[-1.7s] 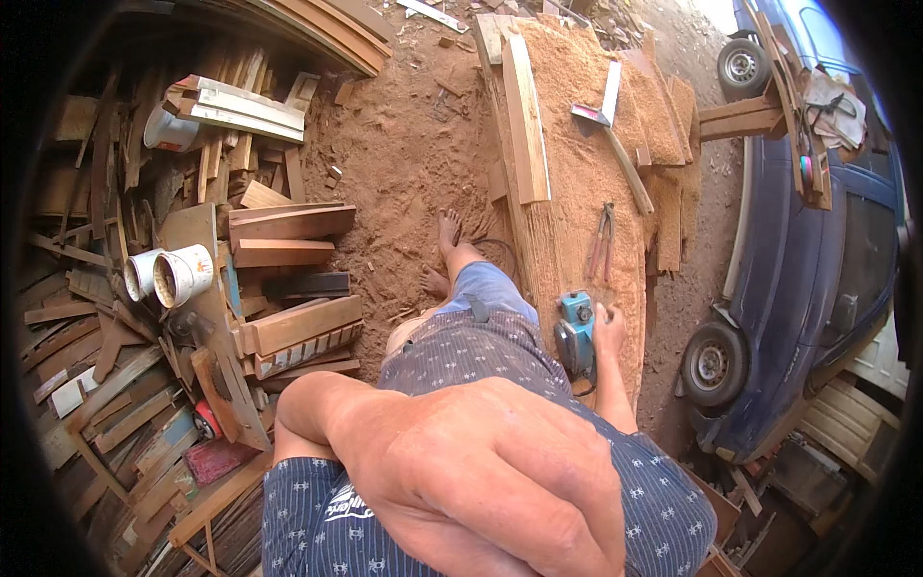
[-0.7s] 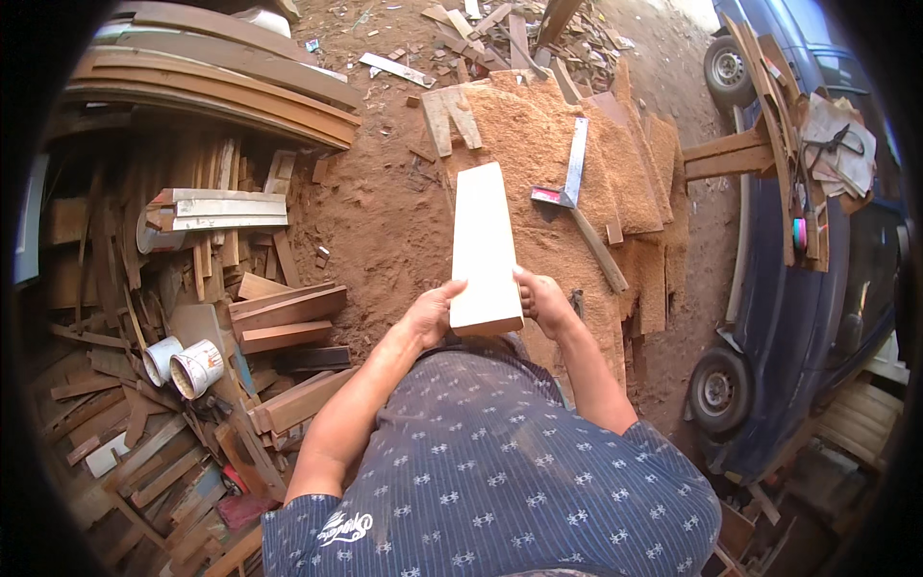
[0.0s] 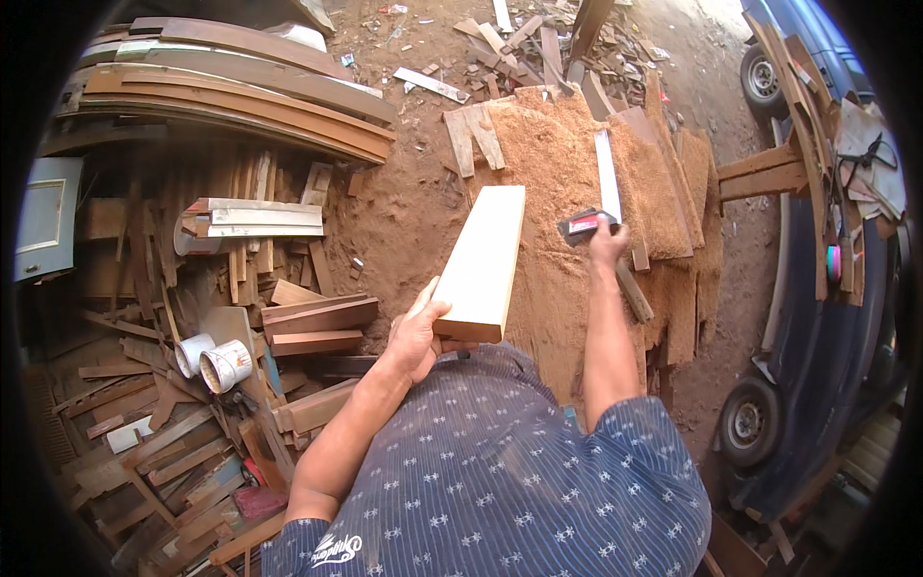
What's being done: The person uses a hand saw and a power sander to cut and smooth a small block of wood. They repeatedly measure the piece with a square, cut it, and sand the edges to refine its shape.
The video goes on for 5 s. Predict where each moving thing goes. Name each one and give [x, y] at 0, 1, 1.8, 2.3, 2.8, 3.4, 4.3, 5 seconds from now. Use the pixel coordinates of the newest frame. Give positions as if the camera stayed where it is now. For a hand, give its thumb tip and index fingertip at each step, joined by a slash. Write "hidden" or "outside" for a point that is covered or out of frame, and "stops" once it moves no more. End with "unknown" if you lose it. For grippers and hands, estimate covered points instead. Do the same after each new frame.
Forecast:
pale planed wooden board: [482, 263] [474, 276] [476, 270] [444, 273] [350, 348] [331, 352] [342, 347] [342, 347]
steel try square with red label: [606, 199] [565, 334] [561, 339] [604, 265] [591, 282] [591, 282] [617, 259] [605, 271]
wooden-handled hatchet: [625, 278] [625, 278] [625, 278] [625, 278] [625, 278] [625, 278] [606, 262] [601, 261]
left hand: [446, 302]/[452, 281] [446, 323]/[442, 292] [443, 317]/[442, 287] [416, 301]/[408, 284] [316, 376]/[307, 347] [316, 376]/[305, 363] [364, 347]/[354, 332] [379, 328]/[371, 315]
right hand: [601, 213]/[609, 218] [596, 354]/[592, 359] [588, 357]/[586, 365] [611, 293]/[606, 294] [565, 354]/[564, 354] [556, 414]/[550, 415] [588, 280]/[610, 269] [576, 289]/[583, 285]

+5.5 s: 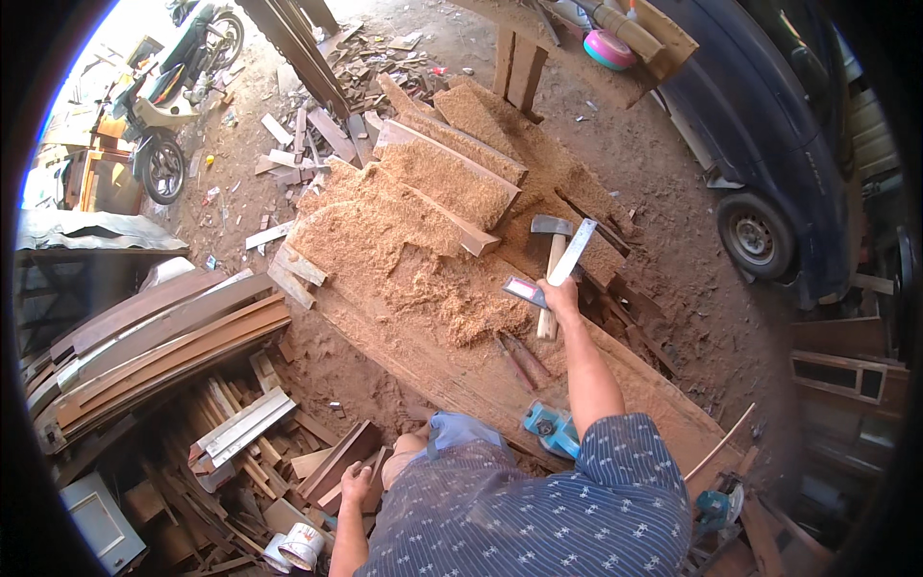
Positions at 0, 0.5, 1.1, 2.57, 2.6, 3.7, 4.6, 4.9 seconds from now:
reddish-brown wooden board: [451, 221] [443, 218] [408, 207] [364, 370] [364, 371] [350, 384] stops
wooden-handled hatchet: [554, 264] [545, 290] stops
teal electric planer: [552, 430] [552, 430] [552, 430] [552, 430] [552, 430] [513, 439] [327, 330] [322, 330]
left hand: [369, 468]/[360, 463] [375, 480]/[365, 475] [386, 486]/[379, 483] [404, 462]/[415, 461] [400, 464]/[412, 466] [468, 473]/[469, 464] [386, 483]/[399, 496] [356, 451]/[371, 454]
right hand: [536, 282]/[550, 283] [466, 249]/[483, 228] [468, 235]/[483, 221] [438, 381]/[447, 362] [438, 379]/[446, 360] [522, 443]/[527, 441] [314, 318]/[331, 322] [306, 320]/[325, 325]

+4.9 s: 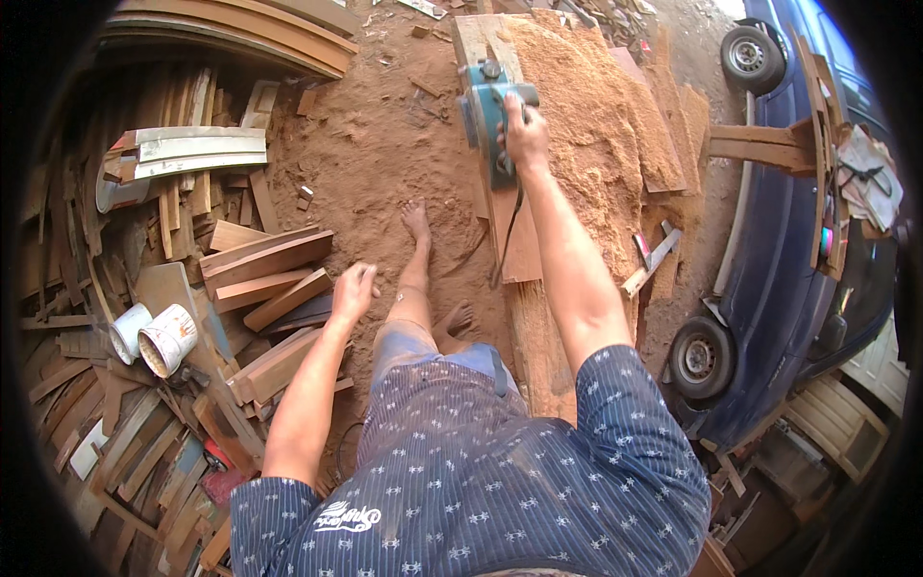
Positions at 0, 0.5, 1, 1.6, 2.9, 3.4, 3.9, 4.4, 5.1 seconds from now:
teal electric planer: [495, 118] [529, 303] [527, 292] [496, 121] [521, 195] [502, 102] [539, 306] [527, 183] [518, 116]
left hand: [374, 263]/[375, 277] [531, 274]/[521, 248] [512, 259]/[526, 233] [338, 337]/[316, 322] [364, 332]/[348, 324] [352, 315]/[337, 308] [384, 304]/[367, 292] [359, 333]/[344, 326] [361, 287]/[346, 276]
right hand: [509, 96]/[501, 117] [538, 316]/[531, 317] [532, 298]/[525, 300] [506, 106]/[502, 128] [533, 185]/[524, 202] [516, 78]/[512, 102] [553, 321]/[545, 319] [546, 175]/[532, 183] [530, 97]/[522, 116]

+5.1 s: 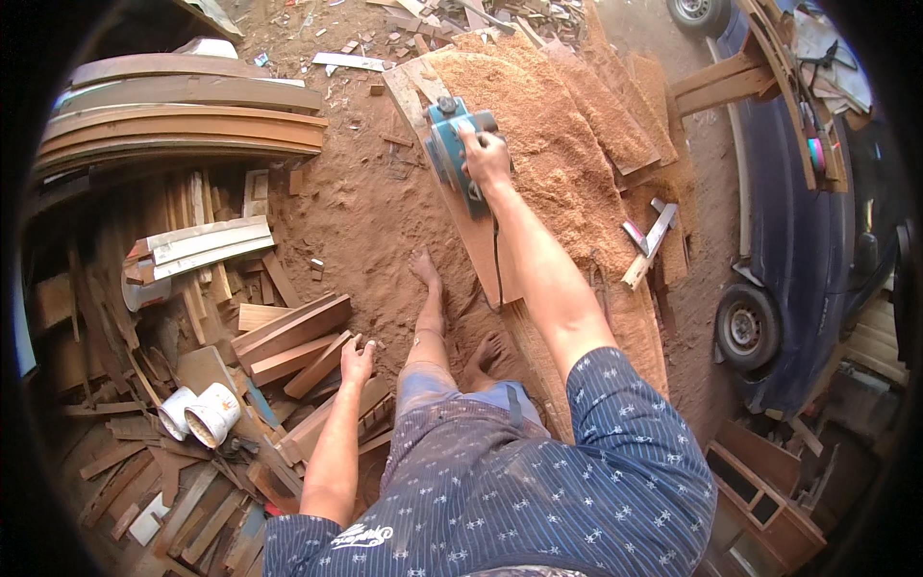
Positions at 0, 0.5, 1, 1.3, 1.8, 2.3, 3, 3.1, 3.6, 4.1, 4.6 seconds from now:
reddish-brown wooden board: [480, 231] [480, 231] [480, 231] [480, 231] [480, 231] [480, 231] [480, 231] [480, 231] [478, 227] [496, 334] [463, 239]
teal electric planer: [460, 149] [491, 209] [522, 276] [543, 336] [503, 281] [434, 128] [490, 270] [502, 295] [582, 371] [606, 387] [607, 365]
left hand: [372, 342]/[359, 334] [415, 327]/[399, 312] [515, 240]/[510, 214] [531, 309]/[536, 283] [469, 287]/[446, 262] [374, 393]/[358, 391] [398, 314]/[383, 306] [411, 298]/[395, 290] [482, 257]/[473, 260] [434, 301]/[445, 296] [330, 220]/[364, 219]
right hand: [461, 127]/[464, 147] [504, 197]/[499, 211] [534, 272]/[529, 277] [556, 340]/[549, 346] [514, 291]/[512, 295] [431, 105]/[439, 124] [498, 274]/[496, 276] [509, 304]/[508, 303] [602, 374]/[605, 364] [630, 377]/[631, 380] [641, 238]/[649, 245]

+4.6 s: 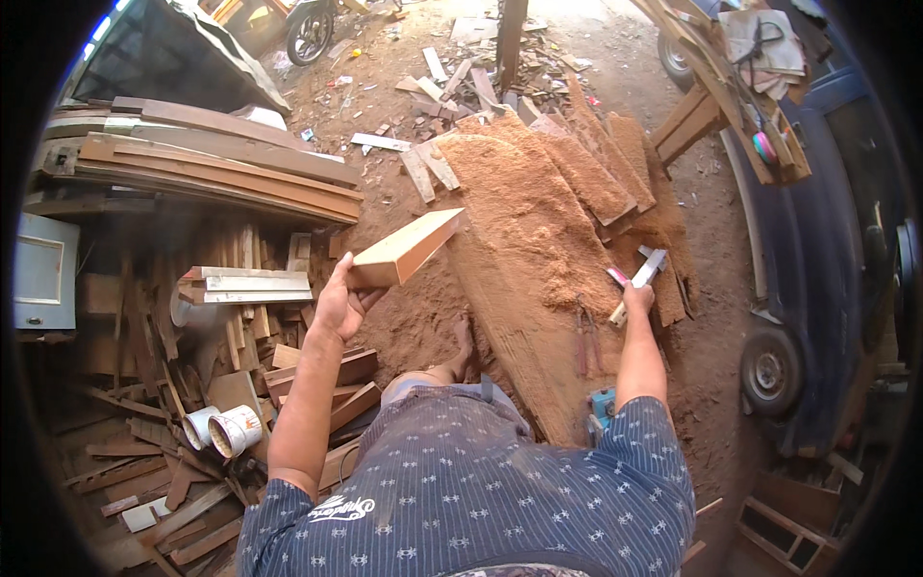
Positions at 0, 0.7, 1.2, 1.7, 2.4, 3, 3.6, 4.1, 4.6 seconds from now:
reddish-brown wooden board: [408, 247] [386, 228] [409, 190] [404, 191] [404, 180] [418, 186] [403, 193] [388, 191] [377, 179]
steel try square with red label: [643, 273] [642, 275] [641, 271] [637, 269] [613, 218] [438, 196] [419, 205] [445, 197] [438, 198]
left hand: [346, 255]/[372, 259] [362, 270]/[367, 269] [421, 280]/[406, 248] [400, 252]/[383, 236] [419, 237]/[399, 218] [436, 243]/[415, 223] [427, 249]/[405, 228] [409, 246]/[391, 228] [402, 243]/[386, 226]
right hand: [628, 281]/[639, 288] [625, 288]/[639, 294] [615, 282]/[633, 290] [610, 285]/[632, 292] [605, 231]/[606, 234] [457, 245]/[454, 237] [448, 249]/[444, 240] [468, 233]/[468, 226] [464, 234]/[462, 229]

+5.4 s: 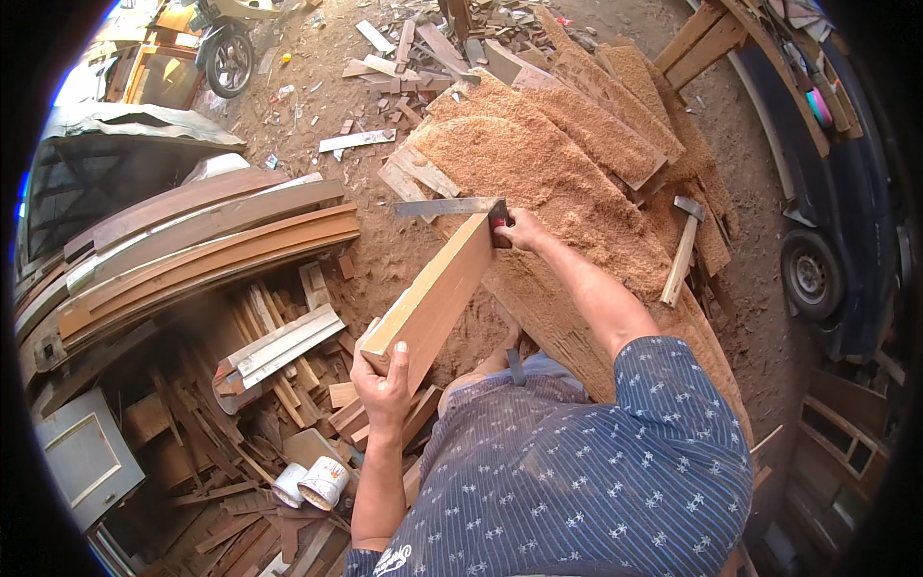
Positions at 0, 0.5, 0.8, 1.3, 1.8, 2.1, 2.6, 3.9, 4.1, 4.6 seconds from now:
reddish-brown wooden board: [434, 299] [418, 310] [420, 318] [422, 323] stops
steel try square with red label: [469, 208] [484, 223] [448, 249] [442, 252] [442, 253] [542, 194] [435, 265] stops
left hand: [399, 344]/[378, 322] [379, 325]/[403, 302] [388, 312]/[412, 289] [389, 319]/[410, 296] [391, 321]/[411, 299] [393, 325]/[410, 302] [396, 313]/[413, 293] stops
right hand: [495, 230]/[497, 220] [502, 270]/[506, 258] [487, 289]/[482, 276] [485, 293]/[481, 283] [484, 293]/[478, 281] [552, 241]/[554, 236] [485, 310]/[477, 293] [481, 312]/[475, 299] stops

